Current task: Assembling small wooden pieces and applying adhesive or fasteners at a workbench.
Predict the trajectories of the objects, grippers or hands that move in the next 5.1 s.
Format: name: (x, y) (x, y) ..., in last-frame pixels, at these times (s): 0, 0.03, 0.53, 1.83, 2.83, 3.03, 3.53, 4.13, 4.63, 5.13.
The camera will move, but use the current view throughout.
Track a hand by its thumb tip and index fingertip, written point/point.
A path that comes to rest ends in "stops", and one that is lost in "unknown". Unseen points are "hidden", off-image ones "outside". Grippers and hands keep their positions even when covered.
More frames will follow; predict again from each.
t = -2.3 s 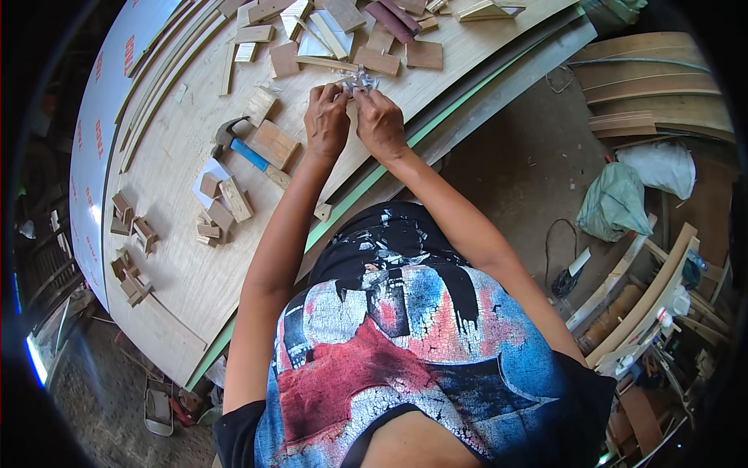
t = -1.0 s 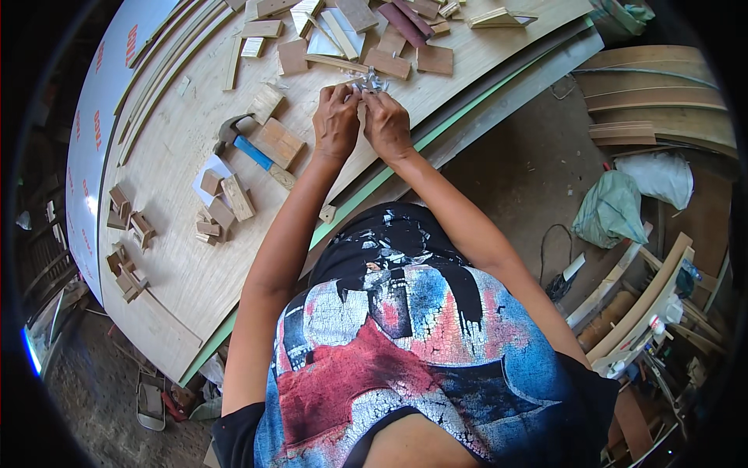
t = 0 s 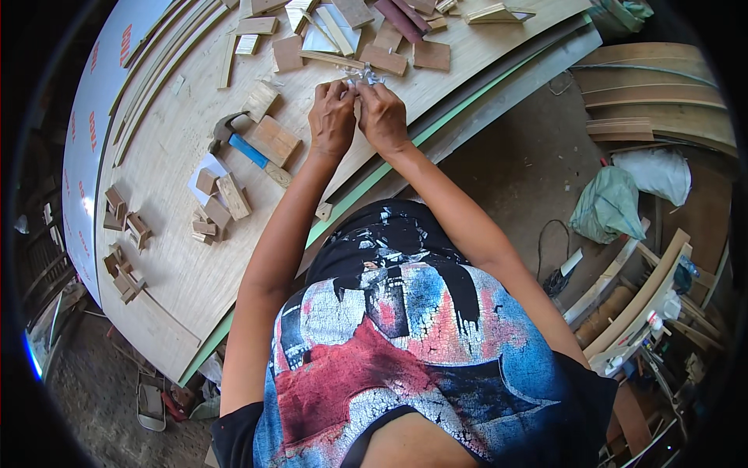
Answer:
left hand: (347, 103)/(357, 90) (347, 103)/(356, 90) (347, 102)/(353, 90) (347, 102)/(354, 90) (335, 91)/(340, 85) (327, 84)/(333, 76) (344, 99)/(340, 71) (354, 98)/(349, 83) (348, 97)/(349, 86) (345, 86)/(347, 76)
right hand: (364, 98)/(359, 89) (364, 98)/(359, 88) (362, 98)/(358, 90) (358, 93)/(356, 87) (374, 97)/(372, 84) (363, 100)/(361, 88) (366, 101)/(366, 88) (384, 84)/(386, 76) (378, 90)/(380, 82) (368, 91)/(371, 84)

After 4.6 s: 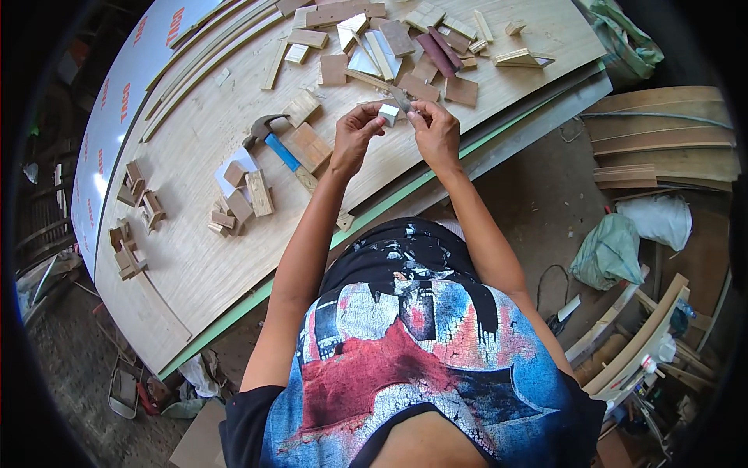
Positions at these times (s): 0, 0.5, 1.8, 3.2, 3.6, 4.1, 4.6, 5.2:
small silver-faced wooden block: (388, 113) (388, 105) (376, 108) (380, 114) (372, 106) (379, 108) (380, 110) (385, 111)
flat metal blade: (402, 101) (398, 98) (391, 111) (397, 104) (402, 117) (398, 95) (391, 104) (386, 105)
left hand: (383, 118)/(385, 108) (382, 107)/(384, 99) (369, 109)/(369, 99) (374, 114)/(374, 107) (366, 108)/(365, 99) (373, 110)/(372, 99) (375, 116)/(371, 104) (383, 121)/(377, 108)
right hand: (411, 115)/(413, 108) (403, 115)/(406, 109) (402, 119)/(398, 114) (401, 107)/(404, 101) (402, 119)/(405, 114) (407, 108)/(410, 101) (402, 116)/(400, 112) (402, 117)/(400, 114)

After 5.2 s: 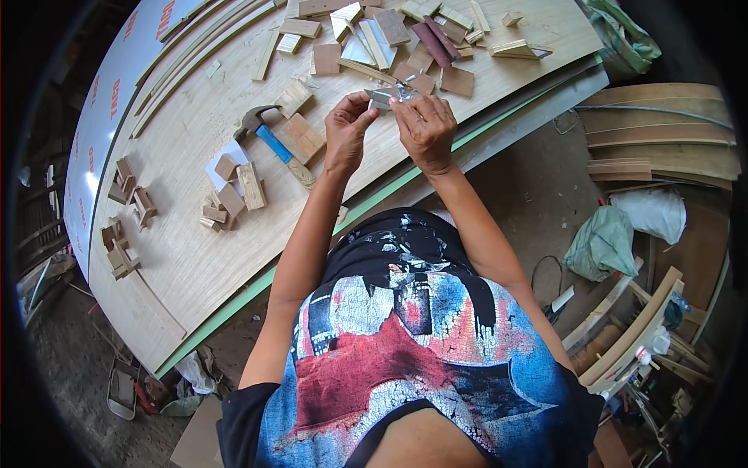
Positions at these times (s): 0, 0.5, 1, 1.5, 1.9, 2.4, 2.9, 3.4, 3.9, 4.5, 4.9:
left hand: (377, 110)/(371, 97) (372, 110)/(370, 98) (370, 103)/(370, 89) (371, 103)/(370, 88) (373, 104)/(373, 91) (373, 108)/(374, 97) (369, 102)/(375, 91) (363, 100)/(368, 90) stops

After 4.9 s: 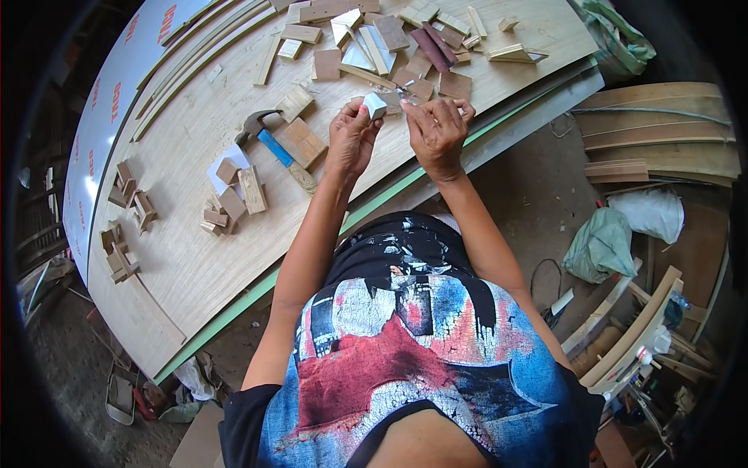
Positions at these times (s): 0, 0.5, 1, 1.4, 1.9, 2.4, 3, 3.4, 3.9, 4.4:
left hand: (364, 105)/(368, 100) (365, 106)/(368, 97) (365, 106)/(369, 100) (366, 103)/(369, 94) (385, 111)/(378, 96) (384, 110)/(374, 95) (382, 111)/(374, 100) (385, 108)/(376, 96) (383, 109)/(375, 96) (385, 114)/(380, 104)

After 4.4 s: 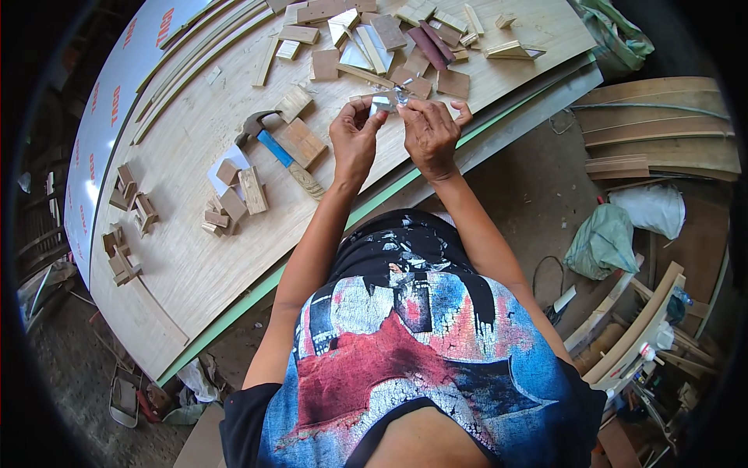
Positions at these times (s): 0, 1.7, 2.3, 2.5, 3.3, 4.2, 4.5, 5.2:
small silver-faced wooden block: (380, 104) (387, 102) (384, 106) (387, 109) (389, 104) (390, 104) (390, 104) (399, 106)
flat metal blade: (392, 101) (395, 105) (402, 100) (397, 103) (399, 102) (410, 91) (404, 95) (413, 94)
left hand: (385, 112)/(379, 102) (391, 111)/(382, 97) (388, 113)/(382, 102) (391, 117)/(384, 104) (393, 115)/(384, 98) (396, 116)/(386, 96) (392, 117)/(380, 95) (401, 120)/(393, 101)
right hand: (408, 110)/(405, 111) (410, 110)/(405, 110) (418, 107)/(416, 108) (409, 109)/(405, 109) (410, 107)/(406, 108) (431, 99)/(425, 94) (419, 106)/(414, 103) (434, 104)/(426, 99)

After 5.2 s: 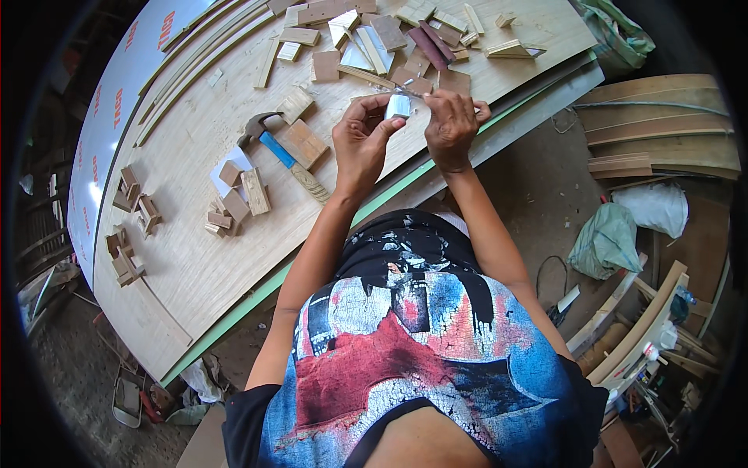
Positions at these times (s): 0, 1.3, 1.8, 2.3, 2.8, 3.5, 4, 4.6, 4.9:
small silver-faced wooden block: (399, 106) (398, 106) (375, 105) (379, 102) (382, 100) (391, 97) (392, 94) (395, 95) (382, 95)
flat metal blade: (413, 95) (411, 92) (419, 89) (416, 95) (417, 92) (409, 110) (405, 100) stops
left hand: (401, 121)/(392, 102) (402, 119)/(391, 102) (379, 116)/(366, 101) (385, 113)/(368, 89) (382, 106)/(357, 79) (393, 110)/(371, 88) (392, 109)/(384, 100) (393, 112)/(377, 101) (388, 106)/(372, 98)
right hand: (433, 104)/(425, 99) (434, 105)/(425, 99) (435, 94)/(436, 94) (416, 99)/(420, 98) (412, 90)/(416, 88) (401, 99)/(404, 95) stops

